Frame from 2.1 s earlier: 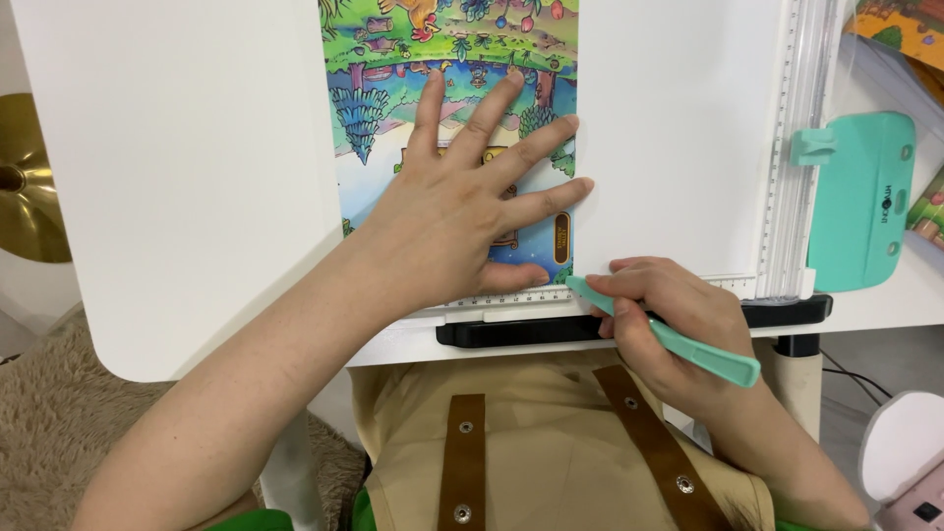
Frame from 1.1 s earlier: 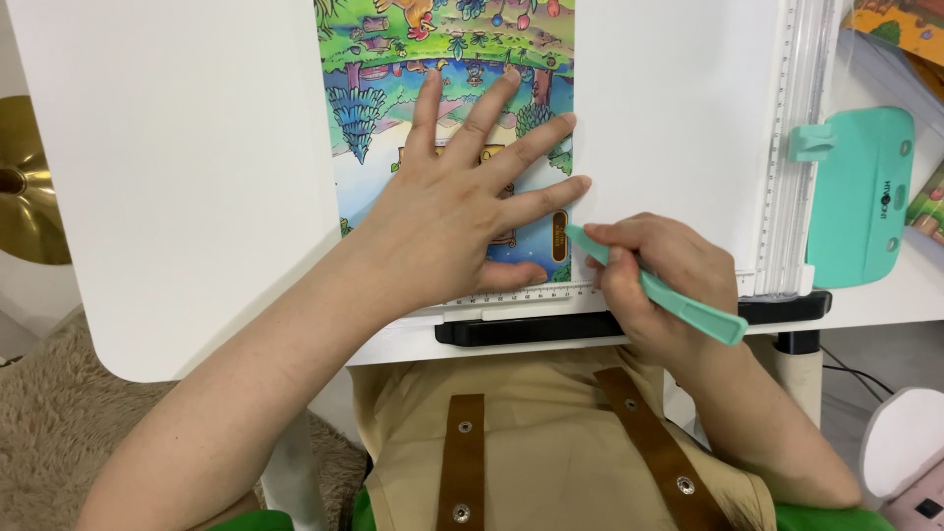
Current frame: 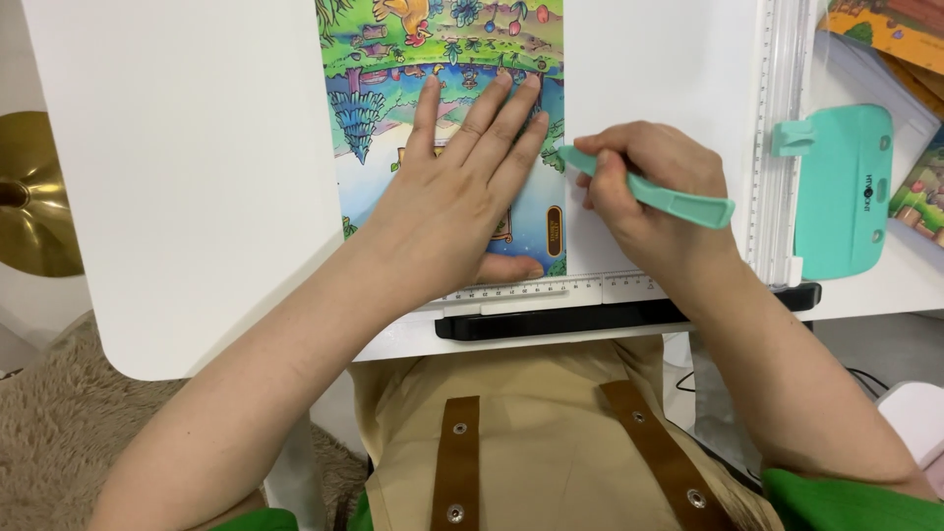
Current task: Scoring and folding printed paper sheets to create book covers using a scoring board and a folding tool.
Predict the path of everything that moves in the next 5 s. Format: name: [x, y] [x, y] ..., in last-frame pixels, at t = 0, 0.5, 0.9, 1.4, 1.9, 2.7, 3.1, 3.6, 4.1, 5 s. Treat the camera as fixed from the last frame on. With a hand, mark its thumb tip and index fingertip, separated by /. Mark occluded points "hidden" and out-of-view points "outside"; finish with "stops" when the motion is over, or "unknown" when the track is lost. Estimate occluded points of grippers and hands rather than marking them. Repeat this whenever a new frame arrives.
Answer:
mint green scoring tool: [647, 190] [645, 121] [643, 75] [639, 6] outside outside outside [735, 181] [694, 290] [648, 294]
left hand: [543, 270]/[546, 113] [541, 272]/[544, 118] [538, 275]/[564, 141] [536, 275]/[566, 143] [536, 276]/[564, 145] [536, 274]/[564, 144] [537, 274]/[564, 145] [537, 275]/[579, 160] [540, 269]/[585, 156] [539, 271]/[583, 153]
right hand: [605, 151]/[581, 148] [604, 88]/[573, 100] [598, 47]/[570, 60] outside/[571, 0] outside outside outside [664, 155]/[650, 131] [642, 259]/[624, 237] [596, 266]/[583, 266]

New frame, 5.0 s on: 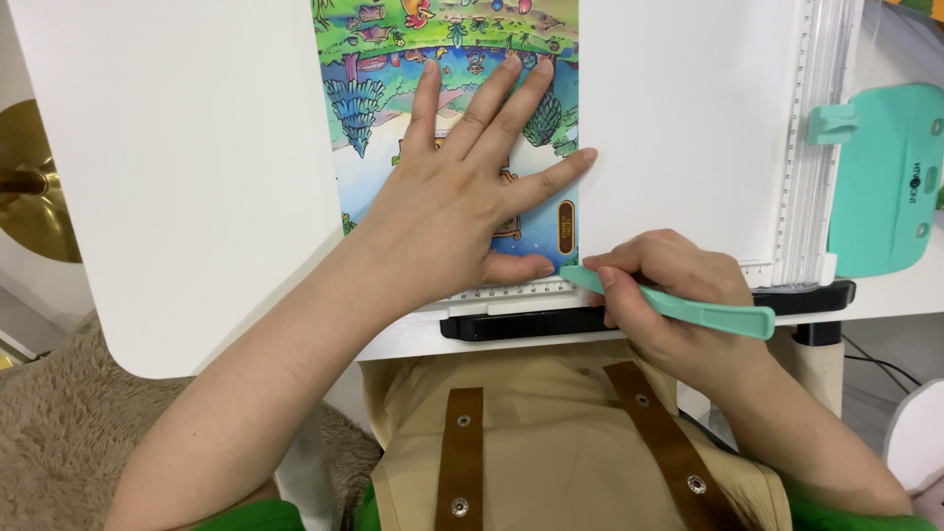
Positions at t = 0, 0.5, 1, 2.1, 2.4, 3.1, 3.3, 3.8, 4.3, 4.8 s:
mint green scoring tool: [667, 302] [661, 322] [657, 305] [655, 172] [662, 121] outside [672, 24] [692, 122] [712, 221] [693, 289]
left hand: [549, 274]/[599, 149] [550, 274]/[595, 149] [549, 274]/[592, 148] [551, 269]/[550, 111] [548, 272]/[544, 118] [549, 271]/[552, 123] [547, 271]/[559, 131] [547, 274]/[584, 153] [550, 275]/[598, 159] [559, 273]/[603, 160]
right hand: [611, 272]/[596, 270] [606, 280]/[591, 276] [604, 259]/[588, 263] [599, 130]/[589, 145] [598, 79]/[590, 98] outside/[589, 27] outside/[590, 2] outside [623, 212]/[622, 187] [636, 276]/[623, 242]

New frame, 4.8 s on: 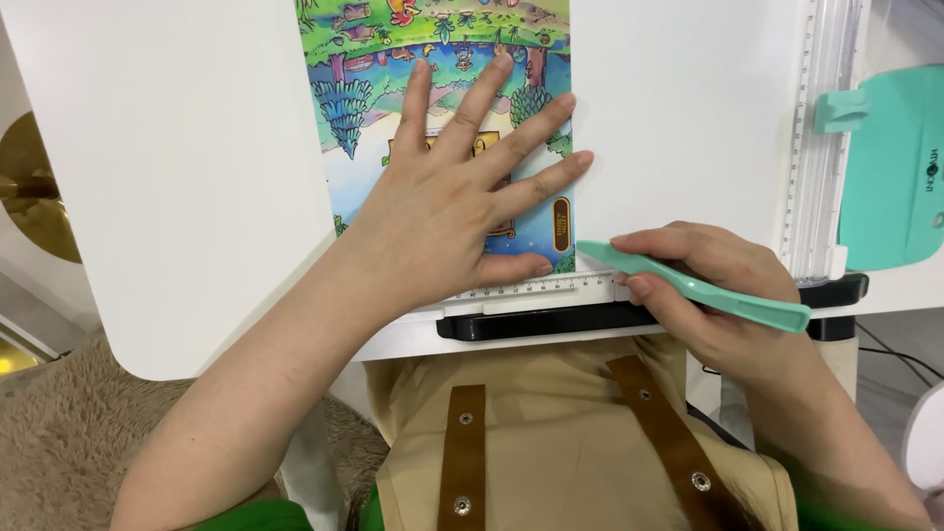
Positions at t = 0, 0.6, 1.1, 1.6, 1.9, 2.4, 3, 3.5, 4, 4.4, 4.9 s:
mint green scoring tool: [693, 288] [691, 292] [690, 287] [685, 292] [689, 291] [690, 292] [695, 290] [690, 302] [692, 274] [690, 226] [693, 143]
left hand: [555, 273]/[598, 157] [546, 269]/[587, 152] [548, 264]/[587, 155] [555, 263]/[590, 156] [557, 261]/[593, 156] [558, 258]/[592, 156] [556, 260]/[592, 157] [567, 254]/[599, 156] [561, 257]/[591, 155] [559, 259]/[571, 120] [557, 261]/[565, 128]
right hand: [634, 275]/[621, 240] [629, 266]/[607, 262] [628, 266]/[605, 259] [626, 267]/[604, 261] [633, 266]/[606, 262] [633, 267]/[608, 262] [638, 266]/[611, 263] [631, 267]/[614, 265] [631, 238]/[619, 239] [626, 187]/[610, 187] [626, 113]/[606, 120]

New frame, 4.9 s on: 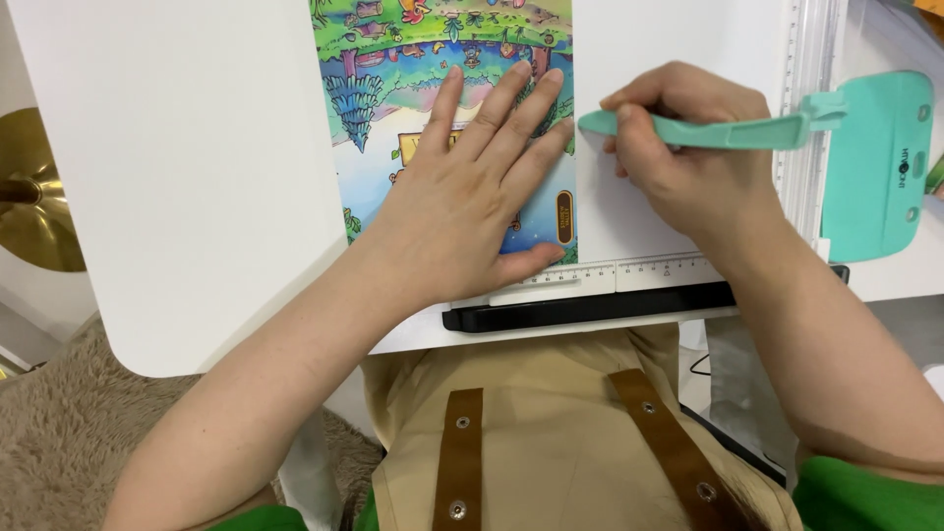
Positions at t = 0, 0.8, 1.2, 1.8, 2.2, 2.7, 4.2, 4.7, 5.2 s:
mint green scoring tool: [692, 133] outside [677, 68] [698, 177] [713, 252] [694, 283] [671, 124] [679, 46] outside
left hand: [563, 249]/[571, 119] [560, 254]/[585, 146] [561, 254]/[586, 145] [566, 254]/[588, 148] [565, 249]/[604, 156] [565, 250]/[604, 156] [560, 255]/[583, 154] [560, 256]/[587, 167] [562, 260]/[592, 173]
right hand: [629, 104]/[610, 112] outside/[615, 34] outside unknown

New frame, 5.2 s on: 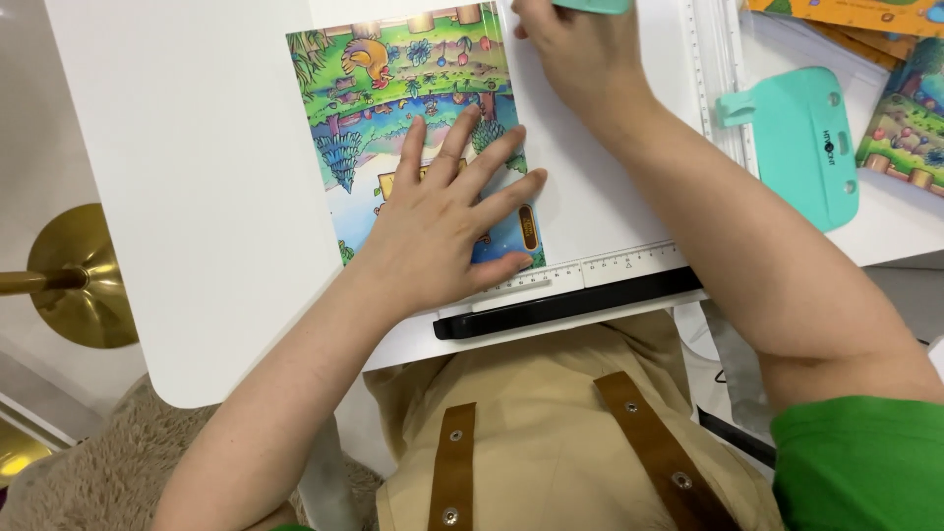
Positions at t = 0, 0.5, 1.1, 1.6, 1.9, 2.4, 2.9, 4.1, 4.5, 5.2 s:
mint green scoring tool: [583, 3] [631, 244] [622, 260] [633, 257] [630, 261] [623, 262] [620, 266] [613, 273] [610, 268] [612, 244]
left hand: [528, 259]/[540, 181] [517, 255]/[541, 166] [520, 260]/[536, 162] [524, 254]/[537, 161] [524, 255]/[537, 161] [522, 251]/[537, 161] [519, 248]/[538, 161] [511, 249]/[528, 145] [516, 255]/[502, 131] [518, 266]/[511, 131]
right hand: outside/[522, 13] [565, 233]/[574, 241] [558, 248]/[564, 254] [573, 243]/[575, 246] [567, 248]/[571, 252] [559, 250]/[563, 254] [558, 254]/[563, 256] [552, 255]/[559, 260] [553, 249]/[556, 257] [550, 228]/[557, 234]

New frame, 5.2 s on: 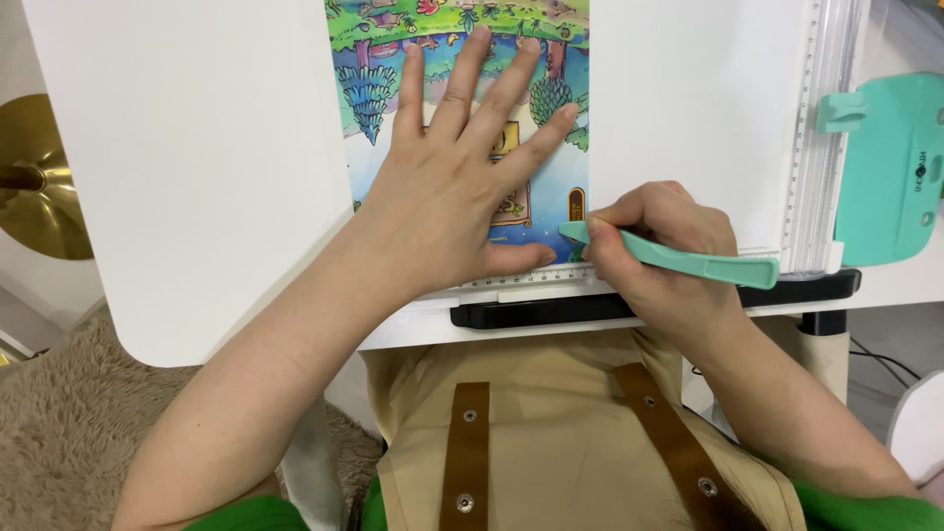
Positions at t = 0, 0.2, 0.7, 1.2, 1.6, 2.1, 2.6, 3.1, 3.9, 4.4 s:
mint green scoring tool: [668, 257] [667, 259] [670, 259] [663, 265] [669, 264] [682, 281] [676, 287] [670, 294] [662, 163] [659, 68]
left hand: [555, 263]/[582, 106] [520, 260]/[563, 66] [400, 267]/[448, 159] [481, 260]/[453, 149] [538, 269]/[574, 96] [538, 268]/[572, 92] [543, 268]/[571, 92] [540, 265]/[571, 92] [535, 270]/[556, 82] [531, 269]/[552, 92]
right hand: [598, 226]/[606, 234] [599, 227]/[605, 235] [598, 226]/[605, 233] [594, 231]/[601, 242] [601, 226]/[606, 239] [607, 246]/[615, 252] [598, 253]/[606, 261] [596, 252]/[602, 263] [583, 132]/[599, 154] [579, 42]/[595, 67]

